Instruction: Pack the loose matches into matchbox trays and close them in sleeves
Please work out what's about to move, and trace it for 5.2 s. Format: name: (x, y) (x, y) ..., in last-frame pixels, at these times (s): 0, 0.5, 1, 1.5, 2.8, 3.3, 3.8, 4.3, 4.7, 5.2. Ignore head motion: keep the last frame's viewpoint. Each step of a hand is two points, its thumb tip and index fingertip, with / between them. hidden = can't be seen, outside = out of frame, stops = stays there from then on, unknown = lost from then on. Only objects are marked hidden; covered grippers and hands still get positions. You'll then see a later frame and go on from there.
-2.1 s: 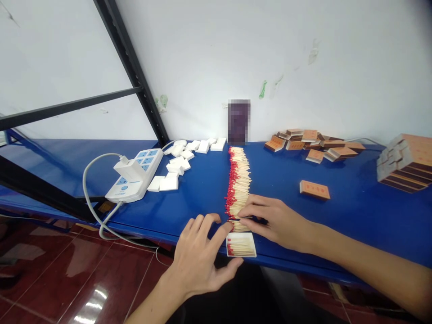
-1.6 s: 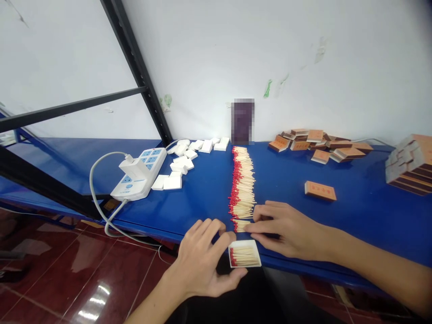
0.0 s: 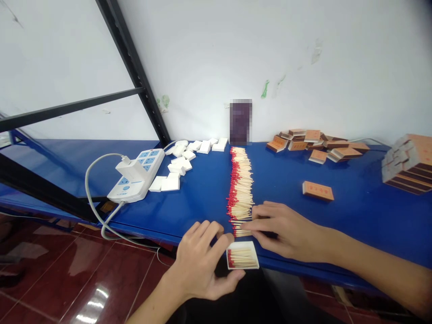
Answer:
small bunch of red-tipped matches: (242, 230) (244, 233) (244, 233) (244, 233) (244, 233) (243, 231) (243, 228) (244, 231) (245, 230) (246, 247)
right hand: (253, 232)/(242, 236) (254, 229)/(242, 231) (253, 223)/(244, 227) (254, 222)/(246, 229) (250, 220)/(253, 227) (248, 231)/(245, 228) (246, 235)/(243, 230) (247, 231)/(247, 235) (249, 230)/(251, 234) (251, 247)/(250, 251)

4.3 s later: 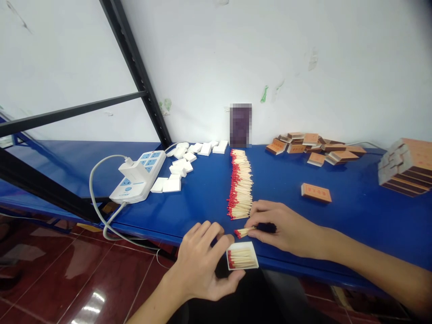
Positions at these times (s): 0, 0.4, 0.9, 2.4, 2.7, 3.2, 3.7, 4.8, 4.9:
small bunch of red-tipped matches: (244, 231) (246, 230) (246, 247) hidden hidden hidden hidden hidden hidden
red-tipped match: hidden hidden (243, 231) (246, 231) (248, 223) (243, 245) hidden hidden hidden
left hand: (240, 267)/(232, 245) (241, 265)/(233, 244) (243, 262)/(233, 241) (244, 262)/(233, 242) (247, 264)/(231, 241) (252, 270)/(231, 245) (248, 266)/(234, 244) (242, 259)/(235, 237) (242, 259)/(235, 237)
right hand: (247, 231)/(247, 235) (249, 231)/(251, 234) (251, 247)/(250, 251) (253, 229)/(257, 236) (258, 222)/(258, 227) (246, 247)/(253, 251) (257, 236)/(246, 226) (252, 222)/(244, 224) (252, 222)/(244, 225)

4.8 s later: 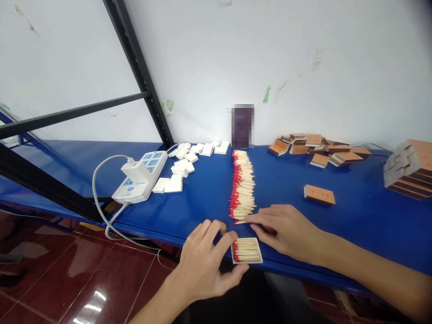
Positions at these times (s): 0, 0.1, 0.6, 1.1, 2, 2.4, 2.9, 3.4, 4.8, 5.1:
right hand: (254, 224)/(246, 226) (254, 224)/(246, 227) (253, 227)/(248, 232) (253, 229)/(249, 235) (254, 226)/(247, 229) (257, 225)/(249, 229) (258, 226)/(252, 232) (261, 228)/(252, 234) (258, 233)/(247, 234) (257, 228)/(242, 222)

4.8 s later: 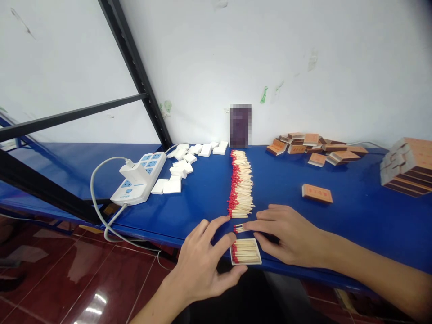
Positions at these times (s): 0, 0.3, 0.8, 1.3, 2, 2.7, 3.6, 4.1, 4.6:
right hand: (257, 233)/(246, 234) (255, 228)/(241, 222) (254, 228)/(240, 220) (254, 228)/(241, 221) (254, 228)/(243, 225) (251, 223)/(240, 219) (251, 222)/(242, 223) (251, 223)/(242, 224) (252, 223)/(244, 227)

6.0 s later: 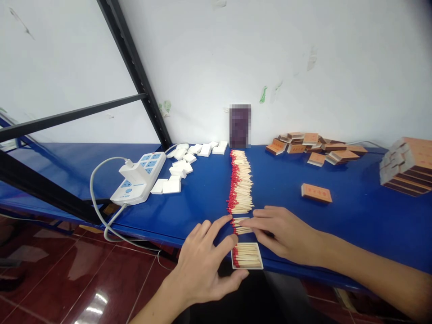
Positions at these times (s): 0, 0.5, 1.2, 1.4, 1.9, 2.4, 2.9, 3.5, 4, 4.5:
small bunch of red-tipped matches: (242, 226) (242, 226) (241, 227) (243, 228) (243, 228) (246, 225) (246, 244) hidden hidden hidden
left hand: (243, 269)/(236, 243) (244, 268)/(237, 241) (243, 271)/(235, 244) (242, 270)/(234, 245) (242, 266)/(235, 242) (242, 262)/(234, 240) stops
right hand: (254, 228)/(240, 231) (254, 228)/(236, 226) (248, 230)/(239, 223) (248, 231)/(241, 229) (248, 227)/(243, 231) (251, 225)/(249, 229) (250, 244)/(251, 251) (254, 228)/(250, 229) (252, 225)/(250, 231) (259, 229)/(259, 234)

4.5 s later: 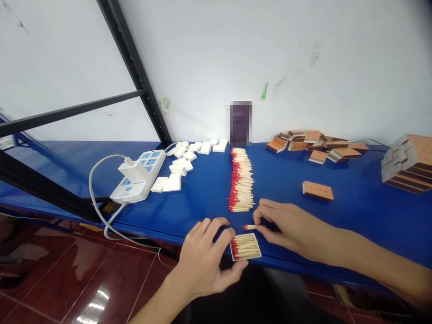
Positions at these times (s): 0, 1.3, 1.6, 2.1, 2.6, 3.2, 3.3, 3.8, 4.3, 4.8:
small bunch of red-tipped matches: hidden hidden (241, 215) (241, 218) (242, 220) (242, 219) (242, 219) (241, 222) (241, 224) (249, 230)
left hand: (244, 257)/(235, 237) (244, 255)/(235, 235) (244, 254)/(235, 234) (244, 256)/(236, 234) (245, 254)/(239, 229) (245, 253)/(238, 230) (245, 254)/(238, 230) (245, 256)/(237, 232) (244, 259)/(235, 237) (245, 259)/(235, 237)
right hand: (260, 226)/(261, 232) (252, 216)/(245, 216) (252, 216)/(247, 220) (251, 218)/(247, 220) (251, 219)/(249, 225) (252, 215)/(247, 217) (252, 215)/(247, 218) (253, 217)/(251, 225) (253, 222)/(249, 229) (262, 231)/(265, 235)

